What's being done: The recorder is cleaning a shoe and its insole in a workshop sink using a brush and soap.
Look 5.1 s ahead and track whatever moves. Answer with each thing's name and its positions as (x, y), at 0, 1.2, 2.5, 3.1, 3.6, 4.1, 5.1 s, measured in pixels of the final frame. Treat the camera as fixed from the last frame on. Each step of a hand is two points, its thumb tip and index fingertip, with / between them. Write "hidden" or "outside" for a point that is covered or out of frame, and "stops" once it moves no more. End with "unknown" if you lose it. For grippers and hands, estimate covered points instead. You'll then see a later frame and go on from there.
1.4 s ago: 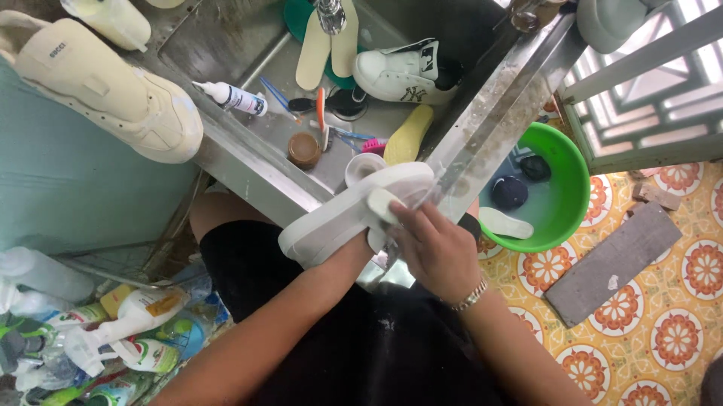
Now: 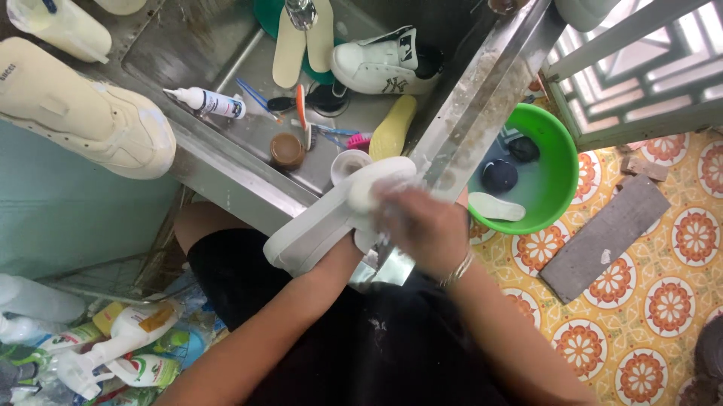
small white scrubbing brush: (373, 203) (360, 242) (424, 173) (396, 197) (411, 171) (381, 216) (392, 198)
left hand: (370, 219)/(366, 210) (376, 228)/(375, 218) (371, 223)/(361, 215) (374, 225)/(364, 209) (357, 222)/(356, 204) (357, 240)/(353, 222) (365, 236)/(367, 220)
right hand: (384, 207)/(388, 185) (371, 244)/(365, 219) (413, 191)/(421, 168) (392, 212)/(394, 188) (408, 188)/(415, 173) (394, 213)/(402, 193) (395, 212)/(403, 194)

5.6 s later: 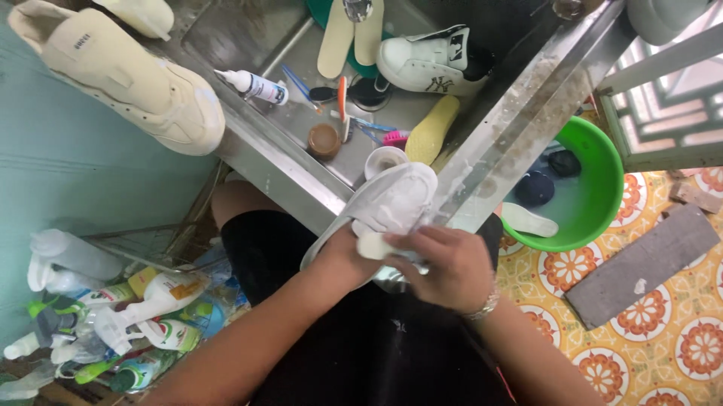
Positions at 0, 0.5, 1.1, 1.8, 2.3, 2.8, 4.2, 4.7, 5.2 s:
plain white sneaker: (373, 214) (375, 220) (373, 215) (369, 206) (388, 211) (387, 217) (376, 211) (364, 220) (370, 217)
small white scrubbing brush: (385, 248) (424, 215) (409, 238) (414, 203) (404, 231) (429, 205) (431, 219) (434, 197) (428, 223)
left hand: (398, 236)/(399, 212) (409, 242)/(402, 209) (389, 236)/(396, 215) (374, 221)/(380, 205) (386, 201)/(399, 201) (386, 202)/(401, 216) (381, 231)/(384, 218) (363, 240)/(376, 222) (378, 229)/(384, 210)
right hand: (391, 249)/(392, 227) (413, 241)/(412, 218) (414, 243)/(420, 222) (421, 211)/(431, 192) (402, 242)/(408, 216) (420, 230)/(428, 210) (423, 241)/(431, 222) (431, 211)/(442, 194) (432, 225)/(438, 205)

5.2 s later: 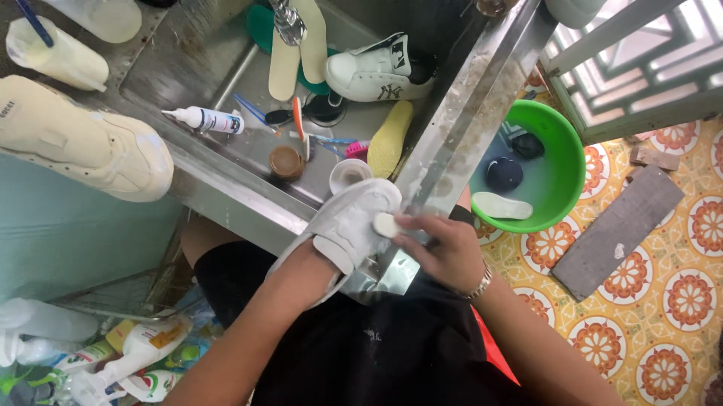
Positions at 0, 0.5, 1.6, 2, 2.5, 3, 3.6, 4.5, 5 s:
small white scrubbing brush: (396, 229) (414, 196) (415, 191) (406, 185) (379, 196) (382, 212) (390, 193) (360, 245) (384, 245)
left hand: (351, 243)/(355, 223) (360, 236)/(360, 213) (364, 230)/(360, 214) (362, 225)/(361, 207) (366, 229)/(367, 208) (363, 231)/(368, 219) (362, 233)/(368, 214) (363, 245)/(373, 222) (366, 238)/(376, 212)
right hand: (400, 230)/(403, 210) (412, 213)/(415, 197) (412, 205)/(416, 193) (407, 201)/(413, 189) (386, 202)/(392, 187) (384, 215)/(384, 199) (390, 208)/(398, 194) (370, 252)/(371, 231) (383, 255)/(384, 233)

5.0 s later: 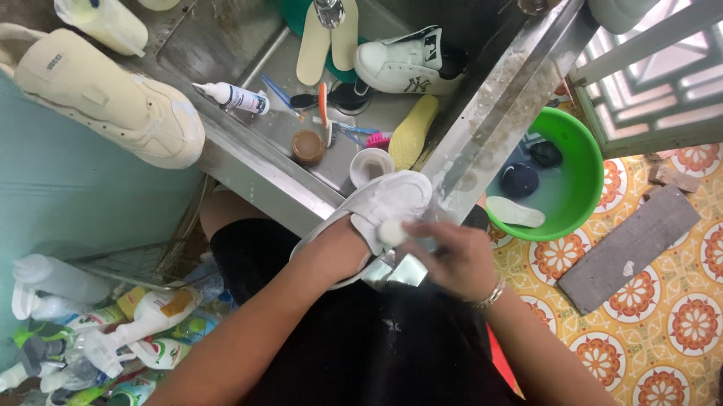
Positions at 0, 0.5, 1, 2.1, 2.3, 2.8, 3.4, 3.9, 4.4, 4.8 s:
plain white sneaker: (367, 219) (364, 224) (373, 212) (375, 211) (383, 210) (379, 218) (355, 181) (364, 185) stops
small white scrubbing brush: (402, 237) (426, 205) (470, 226) (399, 211) (371, 257) (402, 230) (407, 238) (411, 239) (395, 256) (391, 254)
left hand: (384, 229)/(395, 204) (388, 228)/(397, 202) (368, 236)/(376, 212) (374, 211)/(387, 213) (378, 216)/(390, 216) (378, 213)/(386, 217) (392, 212)/(373, 179) (401, 212)/(378, 178) (397, 203)/(376, 174) (380, 182)/(382, 176)
right hand: (400, 247)/(403, 225) (421, 228)/(429, 211) (470, 236)/(474, 222) (393, 234)/(396, 213) (386, 252)/(388, 227) (398, 253)/(401, 229) (402, 249)/(411, 229) (406, 254)/(419, 237) (397, 258)/(410, 240) (398, 253)/(413, 236)

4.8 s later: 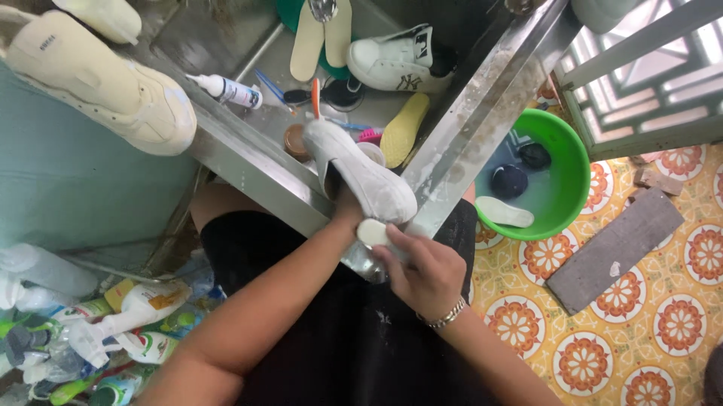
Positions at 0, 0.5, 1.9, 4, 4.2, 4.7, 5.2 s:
plain white sneaker: (359, 175) (372, 189) (364, 177) (285, 162) (335, 180) (352, 191) (350, 196)
small white scrubbing brush: (382, 239) (419, 213) (379, 220) (409, 134) (375, 167) (383, 208) (390, 186)
left hand: (374, 176)/(377, 171) (412, 198)/(403, 190) (361, 163)/(374, 164) (323, 149)/(315, 128) (344, 172)/(363, 150) (362, 189)/(388, 168) (390, 205)/(390, 174)
right hand: (389, 239)/(403, 222) (405, 226)/(422, 207) (382, 222)/(399, 199) (405, 152)/(416, 137) (382, 188)/(385, 159) (390, 217)/(391, 188) (395, 205)/(398, 182)

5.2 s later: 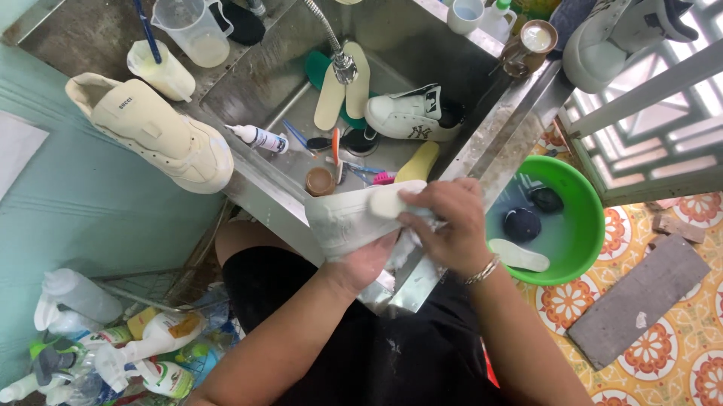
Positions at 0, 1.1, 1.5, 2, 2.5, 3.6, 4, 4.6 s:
plain white sneaker: (361, 215) (360, 210) (359, 213) (362, 211) (356, 218) (343, 205) (320, 187) (292, 192)
small white scrubbing brush: (398, 206) (393, 225) (404, 204) (385, 235) (374, 220) (394, 207) (390, 186) (387, 139)
left hand: (397, 225)/(398, 196) (349, 198)/(386, 191) (356, 200)/(384, 188) (345, 208)/(387, 189) (357, 208)/(385, 195) (383, 214)/(376, 182) (350, 194)/(346, 172) (326, 234)/(326, 208)
right hand: (402, 224)/(404, 203) (394, 237)/(394, 218) (399, 226)/(404, 206) (392, 238)/(392, 217) (389, 228)/(391, 203) (394, 223)/(397, 207) (396, 193)/(401, 180) (394, 160)/(393, 138)

